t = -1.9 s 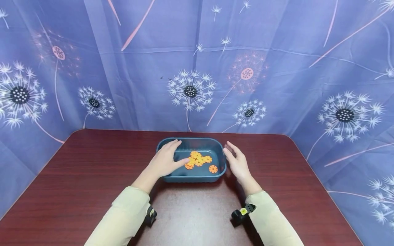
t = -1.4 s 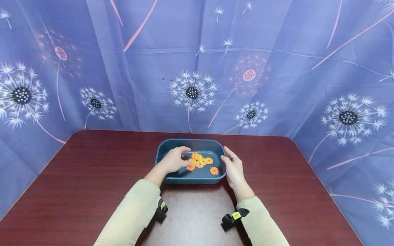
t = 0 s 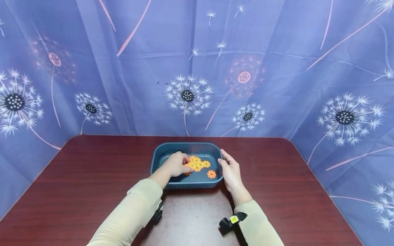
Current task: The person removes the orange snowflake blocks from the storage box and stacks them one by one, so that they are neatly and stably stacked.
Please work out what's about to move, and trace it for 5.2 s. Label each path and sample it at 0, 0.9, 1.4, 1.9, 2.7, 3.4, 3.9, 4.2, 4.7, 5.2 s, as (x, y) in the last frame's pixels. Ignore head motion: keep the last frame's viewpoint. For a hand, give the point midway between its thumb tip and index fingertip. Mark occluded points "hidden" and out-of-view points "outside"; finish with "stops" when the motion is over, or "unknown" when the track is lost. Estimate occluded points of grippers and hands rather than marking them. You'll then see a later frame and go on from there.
orange snowflake block: (190, 165) (193, 161) (191, 156) (177, 153) (153, 153) (138, 154) (131, 154) (127, 155) (126, 160) (127, 161)
left hand: (193, 167) (196, 163) (192, 158) (179, 154) (154, 154) (140, 155) (131, 155) (128, 157) (127, 162) (128, 164)

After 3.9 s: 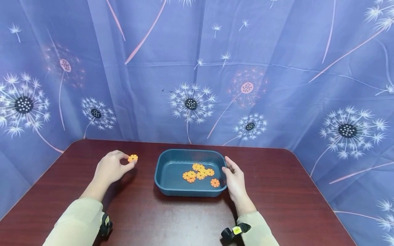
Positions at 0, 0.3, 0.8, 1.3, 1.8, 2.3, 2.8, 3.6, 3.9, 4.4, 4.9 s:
orange snowflake block: (133, 159) (129, 160) (128, 165) stops
left hand: (133, 160) (130, 162) (128, 167) (129, 169) (129, 168) (129, 166) (133, 157) (151, 154) (159, 155) (177, 160) (188, 162)

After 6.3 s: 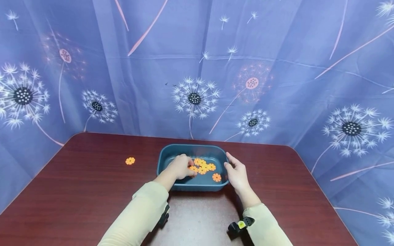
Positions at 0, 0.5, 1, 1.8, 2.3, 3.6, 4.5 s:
orange snowflake block: (193, 168) (194, 163) (190, 158) (175, 155) (161, 154) (128, 157) (129, 160)
left hand: (197, 171) (198, 164) (193, 159) (178, 156) (164, 155) (131, 157) (130, 161)

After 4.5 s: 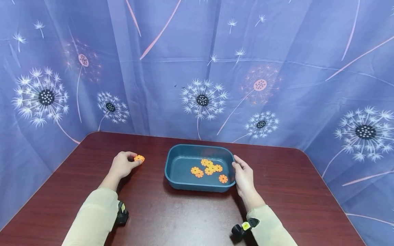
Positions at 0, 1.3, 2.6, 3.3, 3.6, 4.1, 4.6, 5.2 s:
left hand: (140, 159) (142, 160) (163, 152) (185, 157) (189, 157) (198, 156) (200, 160) (199, 167)

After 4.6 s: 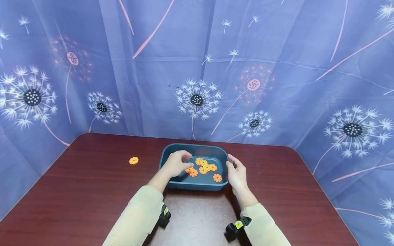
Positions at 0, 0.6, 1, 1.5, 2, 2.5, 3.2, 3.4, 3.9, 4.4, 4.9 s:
orange snowflake block: (189, 170) (190, 169) (190, 169) (190, 168) (190, 164) (190, 162) (189, 160) (188, 159) (184, 156) (179, 153) (173, 152)
left hand: (195, 160) (194, 167) (194, 170) (193, 170) (194, 164) (194, 162) (193, 159) (192, 158) (188, 156) (182, 154) (176, 152)

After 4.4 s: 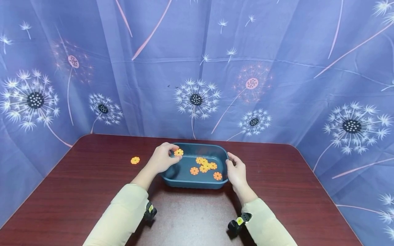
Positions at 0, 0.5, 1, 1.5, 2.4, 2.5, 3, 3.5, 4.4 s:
orange snowflake block: (179, 152) (173, 151) (161, 150) (150, 152) (134, 158) stops
left hand: (182, 153) (176, 151) (164, 150) (152, 152) (136, 160) stops

